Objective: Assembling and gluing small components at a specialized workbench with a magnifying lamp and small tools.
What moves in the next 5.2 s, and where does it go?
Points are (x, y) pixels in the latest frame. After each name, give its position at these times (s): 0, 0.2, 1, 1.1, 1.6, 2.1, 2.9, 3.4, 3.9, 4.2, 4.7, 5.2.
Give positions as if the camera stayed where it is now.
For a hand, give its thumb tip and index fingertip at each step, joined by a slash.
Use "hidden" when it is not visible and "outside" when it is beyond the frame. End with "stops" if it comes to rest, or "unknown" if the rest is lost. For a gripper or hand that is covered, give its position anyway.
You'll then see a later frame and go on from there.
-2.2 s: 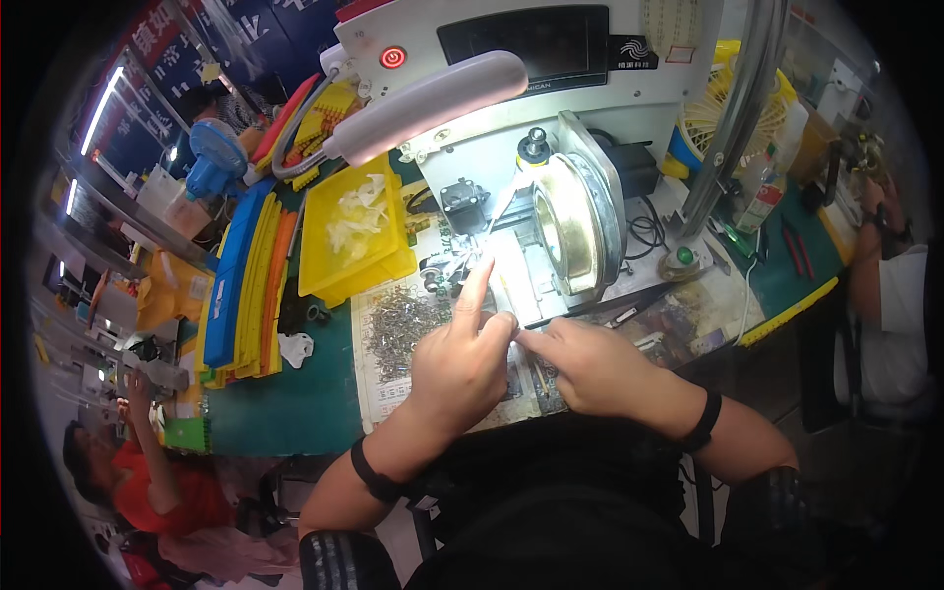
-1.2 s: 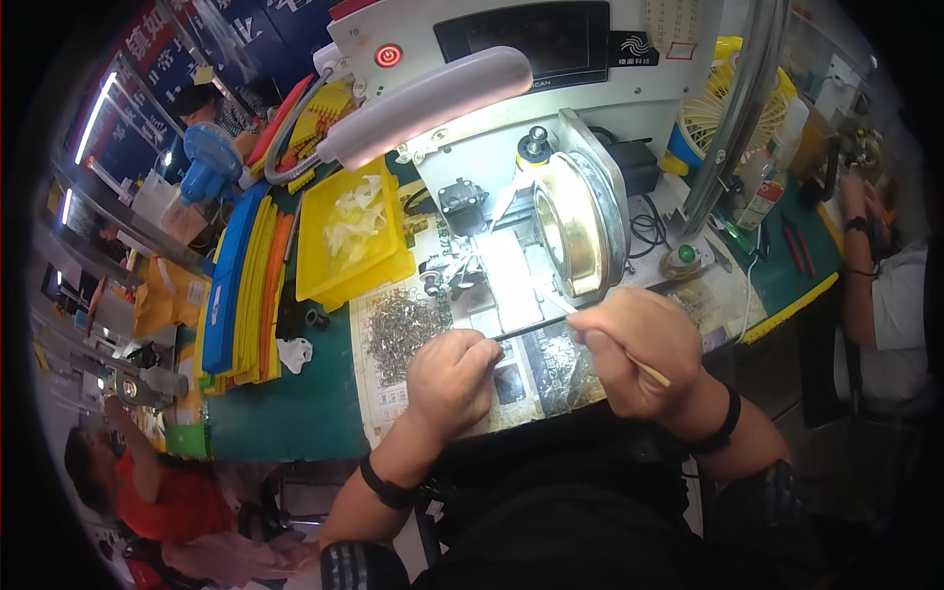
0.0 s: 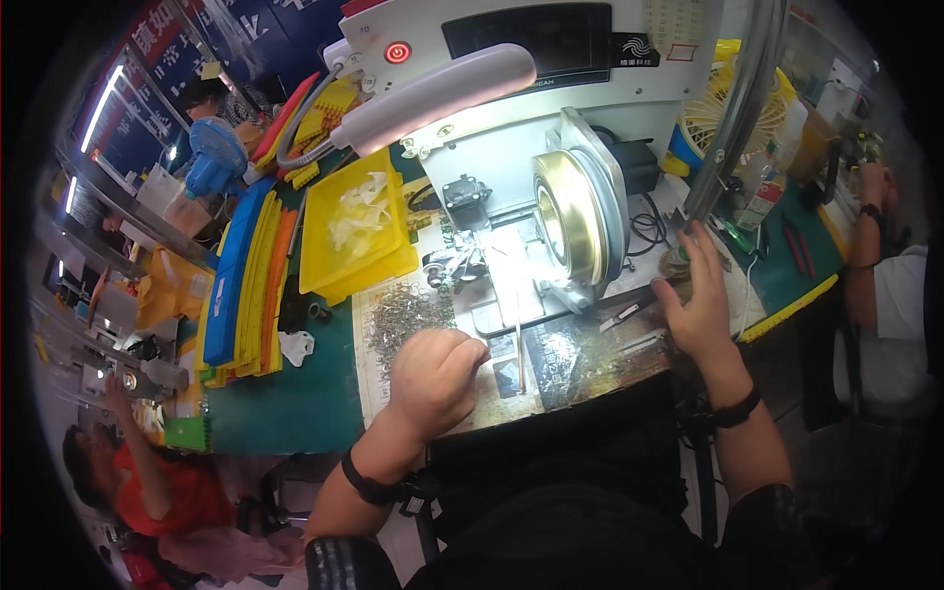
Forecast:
left hand: (477, 355)/(478, 355) (472, 365)/(471, 369) (427, 313)/(424, 316) (421, 310)/(414, 312) (408, 302)/(402, 293) (394, 294)/(383, 303) (400, 291)/(392, 287) (399, 291)/(391, 284) (399, 292)/(390, 286) (400, 290)/(390, 281) (383, 293)/(386, 288) (422, 276)/(436, 281)
right hand: (660, 281)/(685, 234) (661, 279)/(683, 234) (672, 278)/(687, 246) (672, 276)/(686, 245) (677, 278)/(688, 247) (680, 277)/(689, 246) (691, 270)/(699, 240) (691, 264)/(697, 238) (689, 265)/(698, 238) (690, 265)/(698, 238) (675, 295)/(677, 269) (657, 330)/(656, 317)

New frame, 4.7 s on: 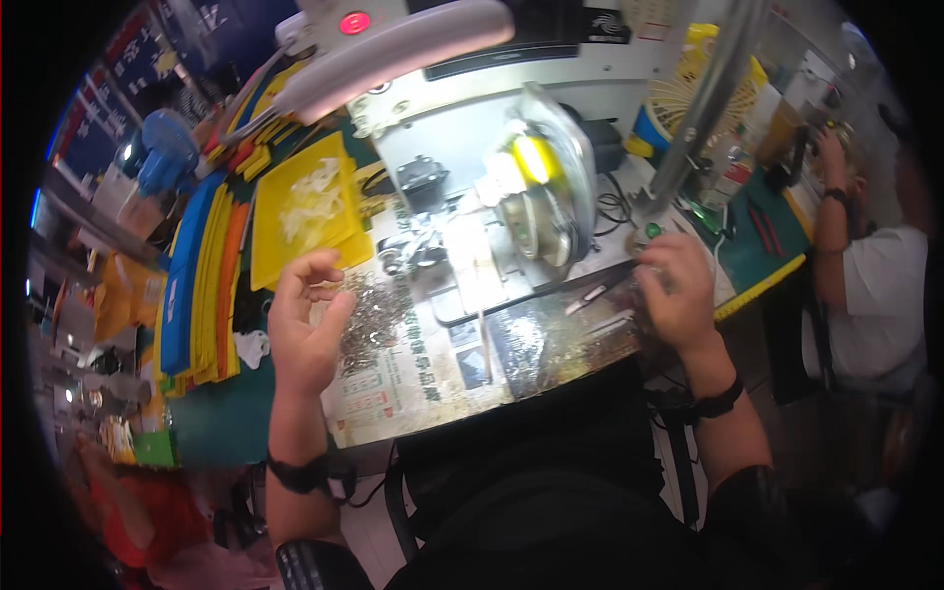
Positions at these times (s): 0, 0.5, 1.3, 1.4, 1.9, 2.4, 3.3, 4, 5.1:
dark metal tweezers: (597, 294) (606, 308) (457, 244) (456, 244) (532, 335) (526, 356) (597, 322) stops
left hand: (338, 285)/(342, 279) (378, 265)/(394, 270) (422, 299)/(422, 300) (422, 301)/(423, 302) (286, 209)/(281, 207) (293, 232)/(285, 211) (370, 287)/(362, 287) (471, 319)/(466, 317) (458, 323)/(450, 320)
right hand: (643, 276)/(645, 250) (625, 312)/(624, 298) (470, 256)/(460, 297) (471, 256)/(460, 297) (540, 357)/(536, 345) (538, 389)/(521, 345) (460, 245)/(453, 260) (510, 316)/(516, 300) (602, 284)/(600, 249)

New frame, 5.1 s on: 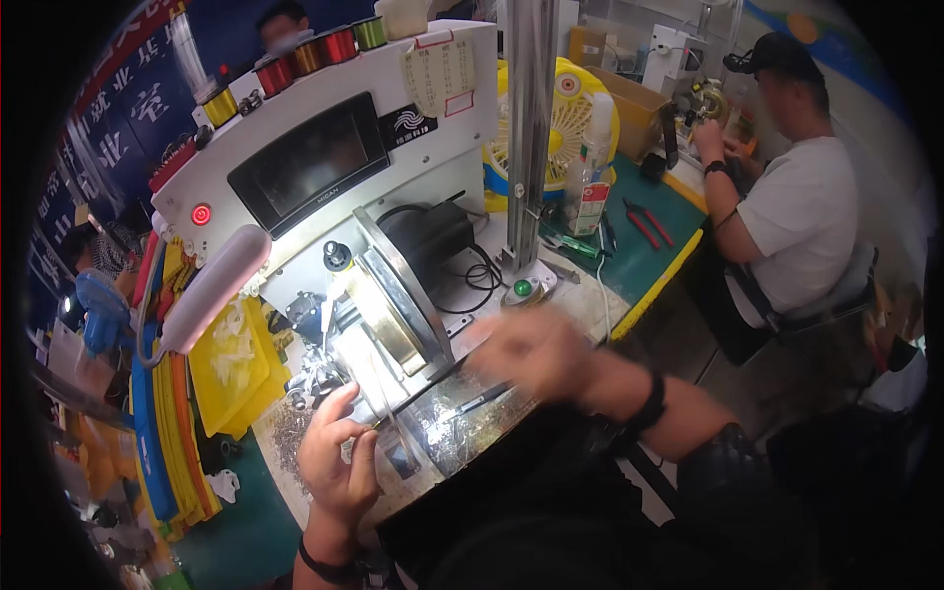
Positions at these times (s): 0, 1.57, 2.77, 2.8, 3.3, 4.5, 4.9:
dark metal tweezers: (478, 401) (478, 401) (478, 401) (478, 401) (494, 393) (344, 423) (367, 410)
white plastic glue bottle: (599, 124) (409, 374) (607, 121) stops
left hand: (370, 431)/(363, 430) (387, 422)/(375, 425) (374, 424)/(367, 427) (377, 423)/(368, 426) (380, 423)/(370, 424) (392, 428)/(377, 425) (397, 437)/(380, 431)
right hand: (480, 361)/(469, 330) (435, 391)/(427, 346) (579, 258)/(574, 242) (562, 316)/(556, 299) (553, 371)/(553, 356) (433, 403)/(436, 376) (468, 368)/(456, 357)

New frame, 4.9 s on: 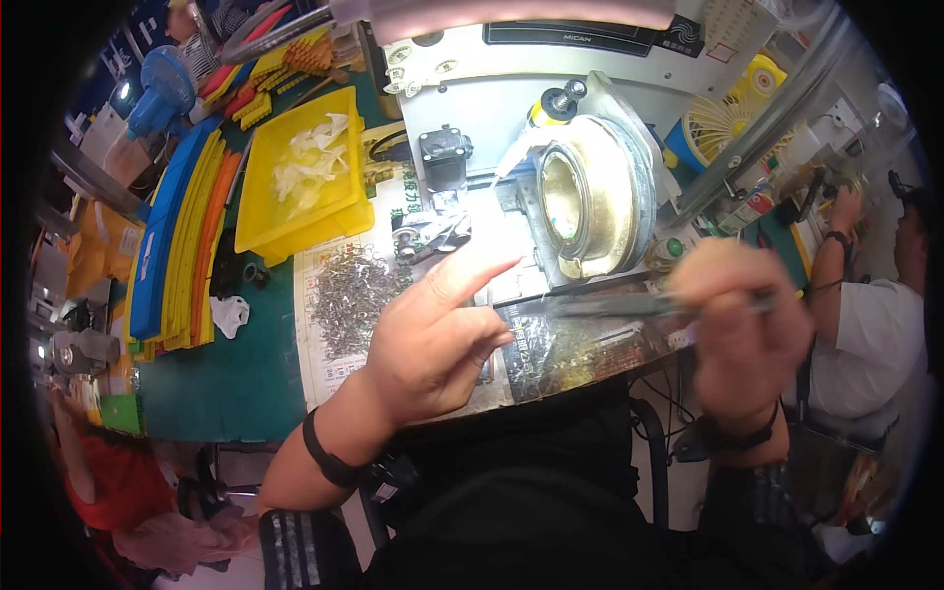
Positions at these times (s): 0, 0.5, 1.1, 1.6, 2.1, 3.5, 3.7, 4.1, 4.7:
dark metal tweezers: (634, 305) (614, 303) stops
small metal pin: (512, 330) (492, 329) (513, 329) (539, 328) hidden hidden hidden hidden hidden
left hand: (507, 338)/(498, 325) (484, 329)/(473, 325) (471, 324)/(465, 320) (514, 338)/(500, 334) (490, 347)/(473, 339) (587, 393)/(601, 385) (553, 411)/(570, 406) (497, 371)/(518, 357) (407, 299)/(429, 285)
right hand: (713, 307)/(689, 287) (729, 253)/(732, 236) (748, 230)/(755, 214) (575, 338)/(591, 330) unknown

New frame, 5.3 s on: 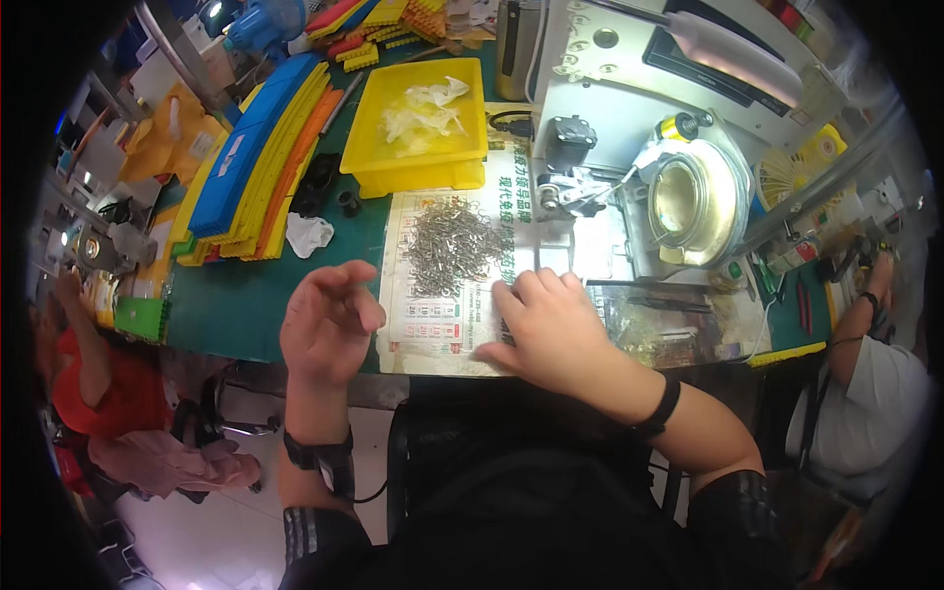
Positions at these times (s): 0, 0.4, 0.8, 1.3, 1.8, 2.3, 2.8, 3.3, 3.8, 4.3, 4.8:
left hand: (302, 291)/(335, 275) (343, 323)/(394, 314) (552, 334)/(565, 315) (568, 297)/(569, 293) (512, 244)/(508, 246) (535, 225)/(515, 228) (618, 278)/(632, 232) (437, 192)/(456, 181) (531, 225)/(509, 226) (535, 261)/(524, 216) (505, 151)/(507, 137)
right hand: (490, 346)/(508, 299) (547, 392)/(548, 376) (581, 338)/(587, 314) (594, 302)/(594, 294) (595, 191)/(594, 202) (594, 190)/(594, 198) (663, 309)/(656, 294) (651, 314)/(646, 303) (593, 187)/(586, 197) (605, 231)/(585, 204) (593, 217)/(580, 216)

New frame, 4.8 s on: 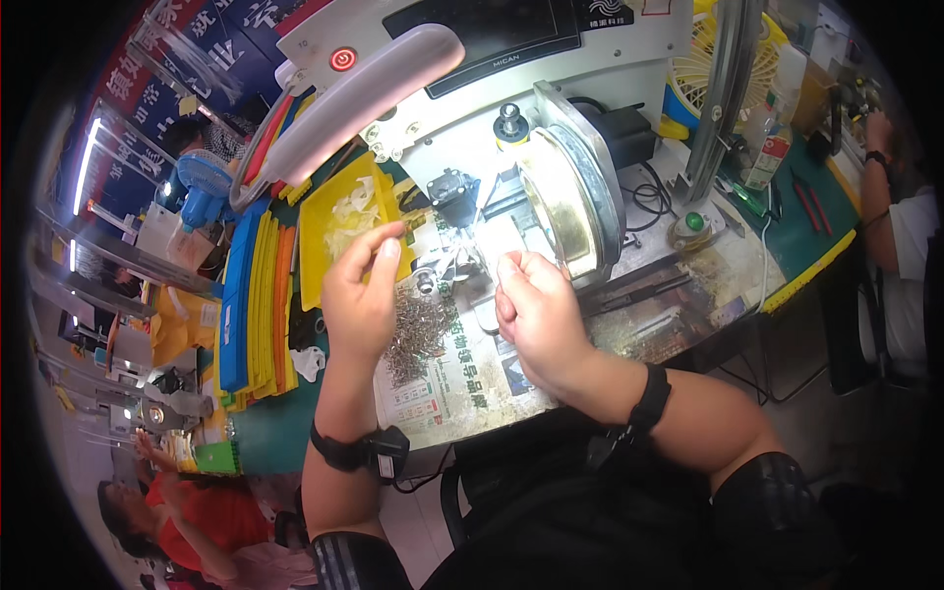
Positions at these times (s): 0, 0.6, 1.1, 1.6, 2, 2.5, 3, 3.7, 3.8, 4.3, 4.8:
thin wooden stick: hidden hidden hidden hidden hidden hidden hidden (534, 346) (541, 344) (606, 333) (595, 331)
left hand: (396, 247)/(399, 229) (466, 293)/(455, 293) (472, 308)/(453, 289) (380, 275)/(372, 248) (462, 227)/(475, 230) (511, 400)/(526, 388) (445, 250)/(450, 225) (499, 343)/(506, 335) (501, 342)/(507, 337) (500, 334)/(502, 334) unknown
right hand: (501, 259)/(491, 264) (477, 236)/(482, 245) (499, 247)/(487, 250) (500, 256)/(494, 271) (483, 226)/(481, 242) (528, 363)/(522, 369) (491, 247)/(498, 263) (571, 337)/(552, 321) (568, 349)/(546, 339) (604, 343)/(594, 323) (583, 335)/(575, 319)

